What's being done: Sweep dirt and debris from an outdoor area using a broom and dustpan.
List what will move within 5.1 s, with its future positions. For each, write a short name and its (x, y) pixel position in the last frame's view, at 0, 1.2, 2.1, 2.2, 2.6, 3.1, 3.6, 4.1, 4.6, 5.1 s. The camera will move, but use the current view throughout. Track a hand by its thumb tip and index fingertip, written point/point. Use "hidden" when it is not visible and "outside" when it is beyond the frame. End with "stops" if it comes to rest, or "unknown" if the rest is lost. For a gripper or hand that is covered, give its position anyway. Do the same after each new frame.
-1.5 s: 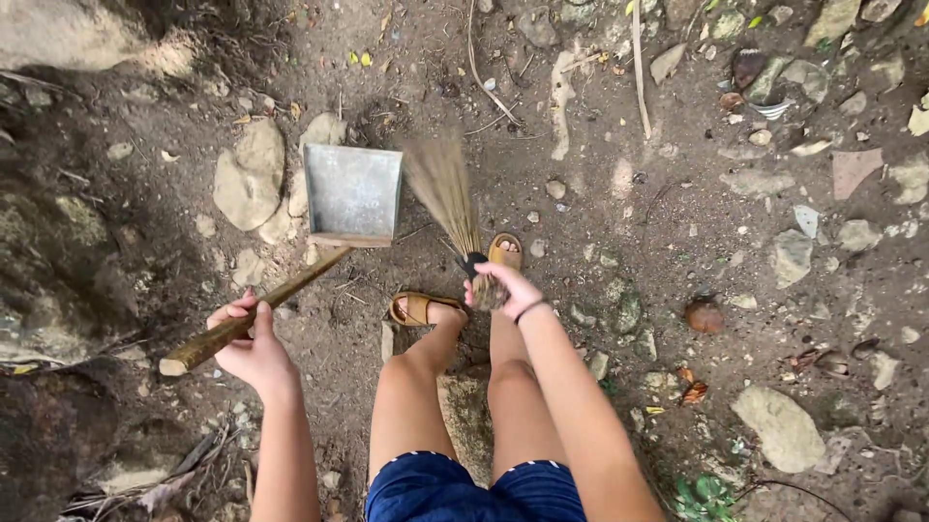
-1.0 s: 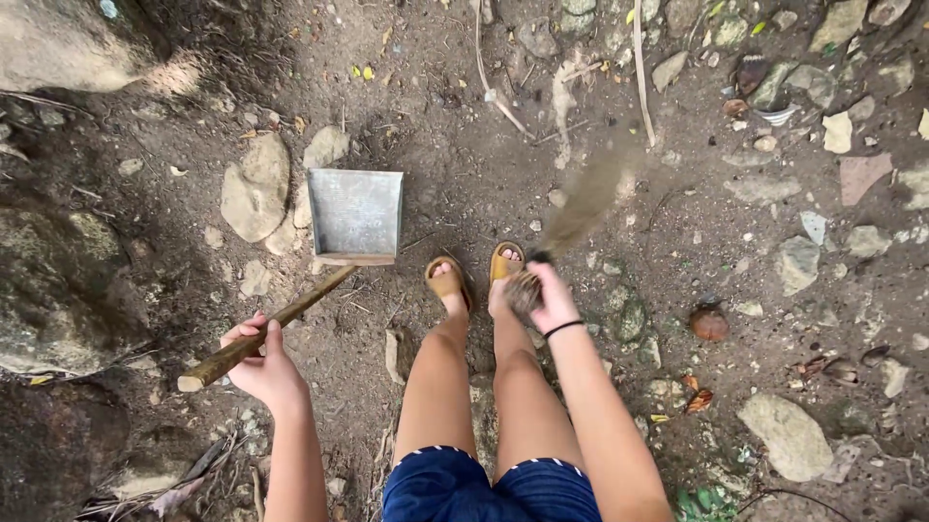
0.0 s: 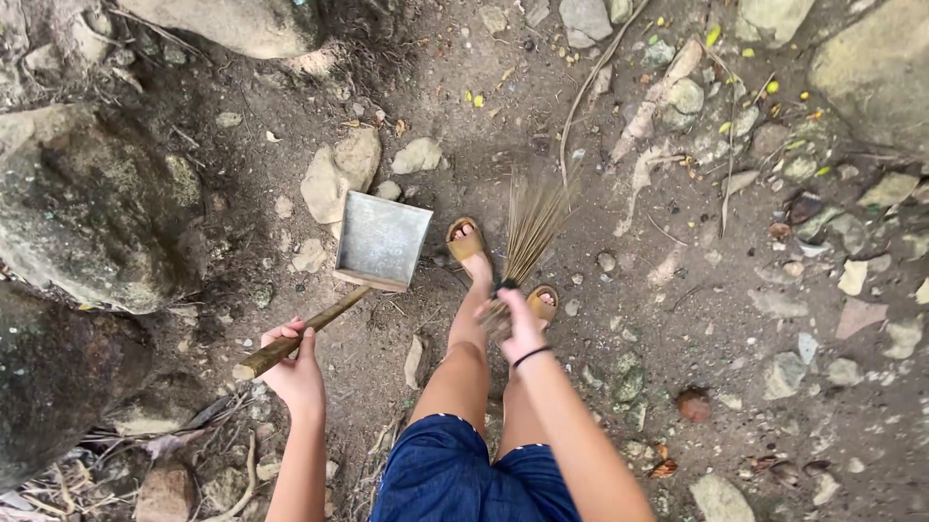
stick broom: (523, 254) (212, 214) (252, 205) (285, 184) (544, 187) (530, 163) (555, 198) (508, 155) (424, 93) (513, 67)
metal dustpan with wooden handle: (379, 254) (297, 227) (273, 249) (283, 239) (318, 217) (384, 168) (439, 146) (422, 124) (385, 99) (410, 47)
long curved branch: (599, 65) (599, 65) (599, 65) (599, 65) (599, 65) (599, 65) (816, 304) (826, 309) (848, 308) (848, 308)
left hand: (311, 330)/(295, 335) (264, 348)/(248, 356) (273, 338)/(260, 346) (279, 333)/(265, 341) (287, 314)/(271, 318) (321, 263)/(305, 266) (355, 218)/(342, 217) (342, 208)/(328, 208) (330, 211)/(315, 210) (347, 142)/(334, 141)
right hand: (501, 291)/(493, 296) (247, 239)/(252, 250) (285, 232)/(282, 242) (328, 199)/(325, 212) (541, 196)/(532, 198) (560, 192)/(545, 196) (560, 239)/(545, 238) (474, 187)/(470, 185) (403, 120)/(391, 128) (490, 71)/(484, 82)

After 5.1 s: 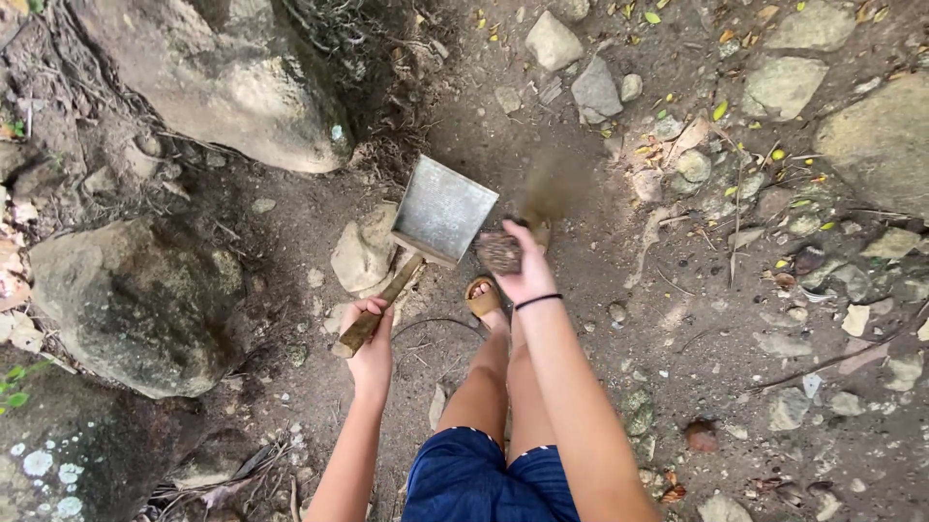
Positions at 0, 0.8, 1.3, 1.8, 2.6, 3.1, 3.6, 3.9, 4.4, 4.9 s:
stick broom: (528, 218) (597, 207) (668, 248) (517, 65) (554, 150) (542, 80) (536, 22) outside outside outside
metal dustpan with wooden handle: (440, 222) (518, 164) (501, 126) (466, 95) (448, 74) (456, 53) (447, 35) outside outside outside
left hand: (388, 309)/(378, 314) (438, 238)/(426, 238) (427, 207)/(416, 205) (408, 177)/(396, 175) (390, 160)/(377, 157) (399, 148)/(389, 140) (411, 126)/(399, 116) (411, 102)/(397, 92) (414, 59)/(396, 51) (413, 64)/(397, 50)
right hand: (508, 224)/(502, 226) (594, 256)/(574, 254) (640, 256)/(624, 253) (511, 78)/(497, 88) (557, 181)/(542, 180) (528, 133)/(519, 146) (518, 77)/(519, 86) (499, 5)/(498, 20) (466, 4)/(464, 22) outside

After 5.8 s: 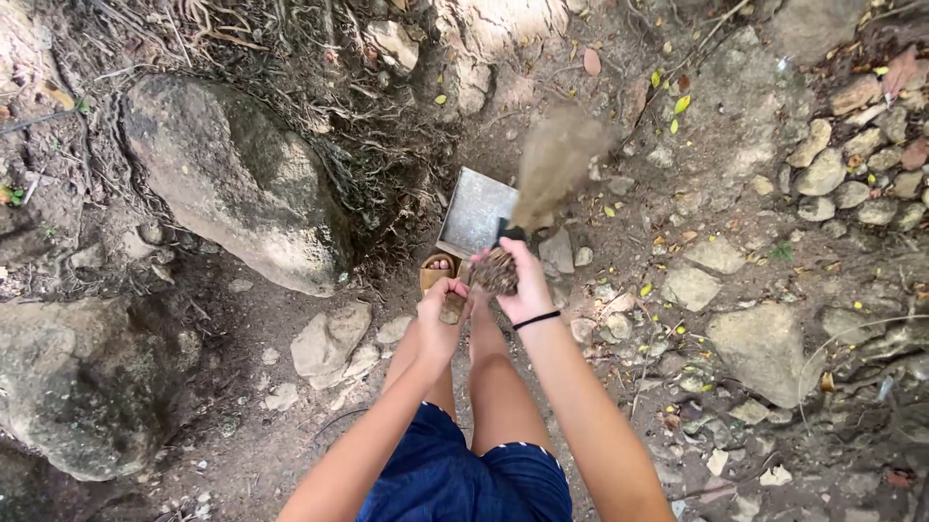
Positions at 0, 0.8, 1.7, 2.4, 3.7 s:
stick broom: (528, 206) (508, 172) (485, 135) (433, 51) (502, 47)
metal dustpan with wooden handle: (475, 222) (472, 196) (449, 167) (435, 146) (475, 115)
left hand: (471, 302)/(462, 296) (475, 286)/(466, 281) (454, 255)/(445, 248) (439, 227)/(430, 222) (442, 208)/(433, 202)
right hand: (509, 239)/(496, 244) (498, 201)/(489, 207) (491, 181)/(479, 188) (452, 90)/(437, 95) (507, 94)/(491, 100)

